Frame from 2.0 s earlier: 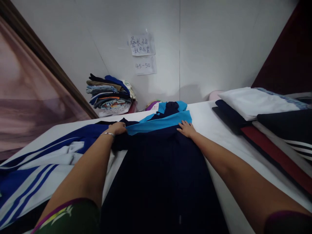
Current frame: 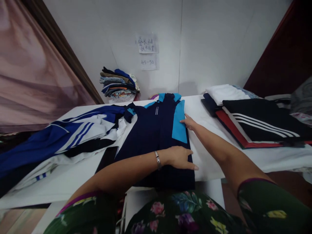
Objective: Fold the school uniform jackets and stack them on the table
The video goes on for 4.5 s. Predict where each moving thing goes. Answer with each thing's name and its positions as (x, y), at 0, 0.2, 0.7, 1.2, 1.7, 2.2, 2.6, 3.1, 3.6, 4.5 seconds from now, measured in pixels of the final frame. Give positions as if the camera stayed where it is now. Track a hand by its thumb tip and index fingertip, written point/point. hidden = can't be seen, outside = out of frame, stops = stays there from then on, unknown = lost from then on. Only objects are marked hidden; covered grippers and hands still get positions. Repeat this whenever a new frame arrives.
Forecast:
left hand: (194, 165)/(190, 154) (177, 142)/(174, 138) (178, 150)/(175, 138) (174, 155)/(175, 139) (176, 151)/(177, 140) (176, 151)/(176, 138) (178, 149)/(176, 139) (180, 149)/(177, 137) (166, 133)/(165, 130) (118, 93)/(122, 86)
right hand: (179, 121)/(183, 113) (180, 123)/(186, 116) (181, 108)/(186, 105) (176, 103)/(181, 99) (180, 103)/(183, 100) (171, 109)/(175, 106) (171, 111)/(173, 108) (171, 118)/(172, 114) (171, 132)/(172, 126) (170, 132)/(172, 126)

